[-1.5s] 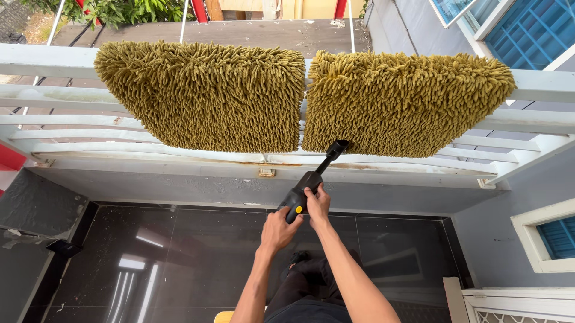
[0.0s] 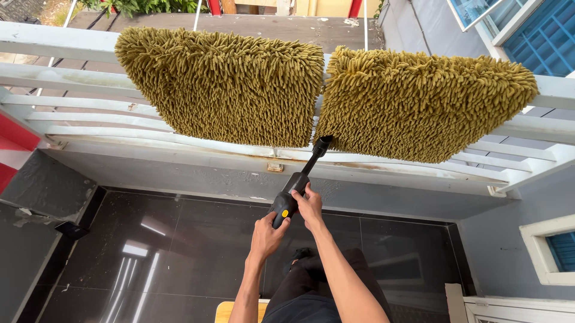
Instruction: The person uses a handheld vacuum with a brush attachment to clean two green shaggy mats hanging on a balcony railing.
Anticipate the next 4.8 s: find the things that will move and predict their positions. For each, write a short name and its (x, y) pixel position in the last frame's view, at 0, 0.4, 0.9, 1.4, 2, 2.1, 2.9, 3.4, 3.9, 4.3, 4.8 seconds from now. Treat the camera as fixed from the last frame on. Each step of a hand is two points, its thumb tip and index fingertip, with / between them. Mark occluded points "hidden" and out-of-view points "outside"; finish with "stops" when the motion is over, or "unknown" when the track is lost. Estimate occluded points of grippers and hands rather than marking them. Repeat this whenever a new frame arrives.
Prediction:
black handheld vacuum with brush attachment: (296, 185) (318, 192) (287, 183) (311, 203) (306, 182) (297, 184) (332, 175) (307, 189) (339, 168) (321, 188) (362, 171)
left hand: (288, 219)/(280, 223) (303, 221)/(295, 224) (277, 213)/(270, 220) (299, 231)/(290, 233) (292, 216)/(286, 222) (284, 219)/(281, 225) (316, 206)/(308, 214) (287, 221)/(284, 229) (319, 200)/(310, 212) (304, 213)/(300, 229) (330, 199)/(328, 216)
right hand: (293, 191)/(296, 188) (317, 196)/(331, 192) (286, 186)/(300, 178) (316, 203)/(324, 204) (308, 183)/(319, 180) (299, 185)/(310, 182) (331, 176)/(345, 170) (309, 193)/(317, 186) (340, 170)/(351, 165) (320, 189)/(331, 185) (361, 167)/(376, 161)

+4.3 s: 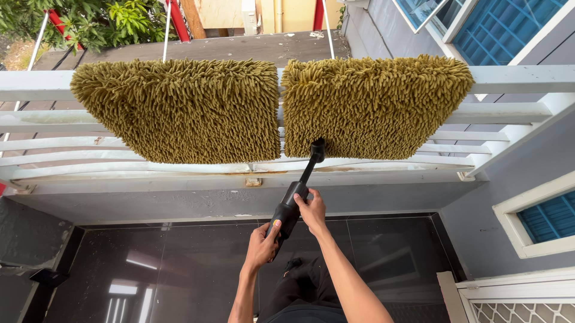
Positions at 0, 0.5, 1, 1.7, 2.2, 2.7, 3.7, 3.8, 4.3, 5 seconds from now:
black handheld vacuum with brush attachment: (295, 195) (328, 173) (312, 193) (317, 172) (312, 191) (311, 171) (303, 176) (301, 181) (306, 174) (299, 185)
left hand: (279, 221)/(277, 237) (299, 204)/(300, 221) (291, 217)/(293, 232) (288, 204)/(290, 221) (286, 220)/(288, 236) (291, 207)/(292, 223) (285, 214)/(288, 228) (285, 218)/(288, 233) (287, 216)/(291, 230) (281, 225)/(285, 240)
right hand: (295, 196)/(306, 190) (327, 170)/(341, 162) (308, 188)/(320, 175) (330, 151)/(331, 153) (322, 171)/(326, 173) (329, 148)/(325, 154) (297, 167)/(323, 150) (295, 171)/(319, 155) (298, 162)/(328, 143) (309, 168)/(320, 161)

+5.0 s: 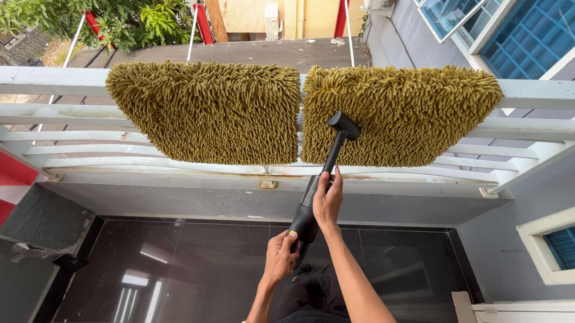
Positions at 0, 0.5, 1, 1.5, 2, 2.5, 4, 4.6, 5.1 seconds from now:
black handheld vacuum with brush attachment: (314, 191) (306, 177) (309, 197) (310, 183) (309, 204) (312, 184) (311, 196) (309, 197) (314, 185)
left hand: (294, 231)/(297, 246) (289, 221)/(293, 235) (296, 234)/(300, 249) (300, 225)/(303, 239) (302, 240)/(306, 256) (304, 226)/(308, 240) (302, 238)/(306, 254) (302, 236)/(305, 251) (304, 231)/(308, 246)
right hand: (325, 175)/(335, 169) (319, 153)/(316, 160) (320, 175)/(320, 183) (305, 172)/(324, 158) (304, 197)/(322, 184) (305, 178)/(327, 158) (322, 175)/(313, 181) (316, 177)/(311, 182) (320, 159)/(317, 167)

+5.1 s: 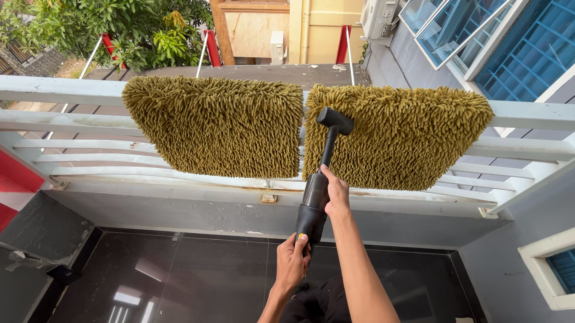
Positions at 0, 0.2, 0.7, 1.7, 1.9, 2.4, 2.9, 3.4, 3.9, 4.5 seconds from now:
black handheld vacuum with brush attachment: (315, 190) (312, 198) (317, 203) (340, 184) (339, 186) (338, 202) (347, 189) (361, 193) (350, 193) (381, 183)
left hand: (304, 234)/(308, 250) (304, 235)/(307, 251) (307, 246)/(312, 262) (333, 227)/(332, 244) (333, 225)/(335, 242) (333, 240)/(331, 257) (340, 224)/(336, 240) (352, 232)/(345, 249) (344, 226)/(340, 242) (371, 218)/(359, 231)
right hand: (322, 166)/(319, 174) (317, 175)/(317, 181) (320, 180)/(319, 185) (334, 177)/(361, 160) (330, 191)/(356, 169) (329, 209)/(352, 188) (338, 194)/(363, 175) (352, 200)/(380, 182) (341, 199)/(367, 181) (373, 188)/(401, 175)

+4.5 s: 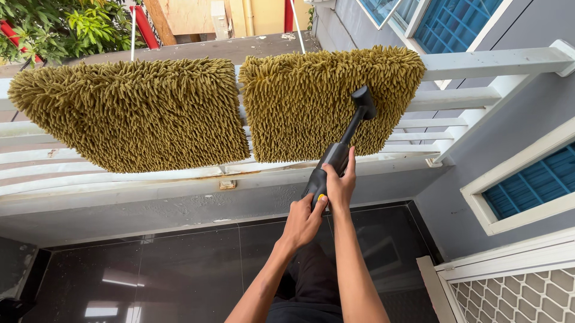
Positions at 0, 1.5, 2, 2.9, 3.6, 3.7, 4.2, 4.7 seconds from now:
black handheld vacuum with brush attachment: (332, 160) (325, 169) (374, 139) (374, 154) (343, 172) (348, 174) (360, 151) (323, 170)
left hand: (325, 197)/(317, 211) (322, 201)/(316, 217) (367, 175)/(354, 187) (368, 190)/(357, 200) (343, 202)/(338, 215) (345, 204)/(340, 217) (354, 180)/(344, 191) (317, 195)/(309, 209)
right hand: (326, 166)/(352, 147) (317, 173)/(340, 158) (366, 143)/(391, 130) (367, 156)/(394, 144) (328, 181)/(359, 167) (334, 179)/(363, 167) (350, 157)/(375, 146) (321, 176)/(338, 167)

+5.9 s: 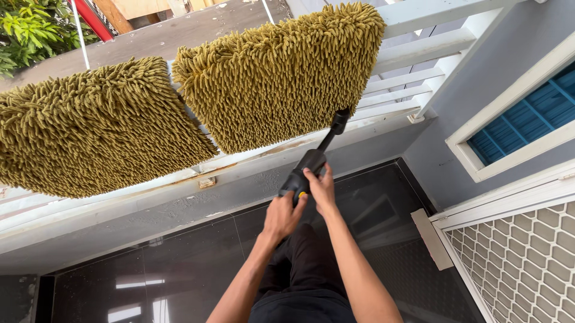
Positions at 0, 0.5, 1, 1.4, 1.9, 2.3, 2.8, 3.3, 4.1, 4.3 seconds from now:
black handheld vacuum with brush attachment: (310, 164) (299, 155) (320, 160) (315, 154) (302, 169) (318, 157) (275, 177) (289, 164) (292, 182) (318, 160)
left hand: (305, 196)/(294, 201) (299, 185)/(289, 192) (319, 194)/(307, 198) (316, 180)/(305, 187) (307, 200)/(301, 200) (323, 185)/(322, 196) (274, 209)/(275, 221) (286, 201)/(279, 212) (287, 218)/(283, 230) (314, 198)/(305, 209)
right hand: (306, 169)/(321, 160) (296, 161)/(311, 152) (314, 167)/(323, 156) (311, 160)/(318, 150) (300, 178)/(303, 162) (324, 162)/(324, 152) (285, 185)/(287, 171) (296, 173)/(304, 159) (298, 184)/(307, 177) (319, 163)/(333, 154)

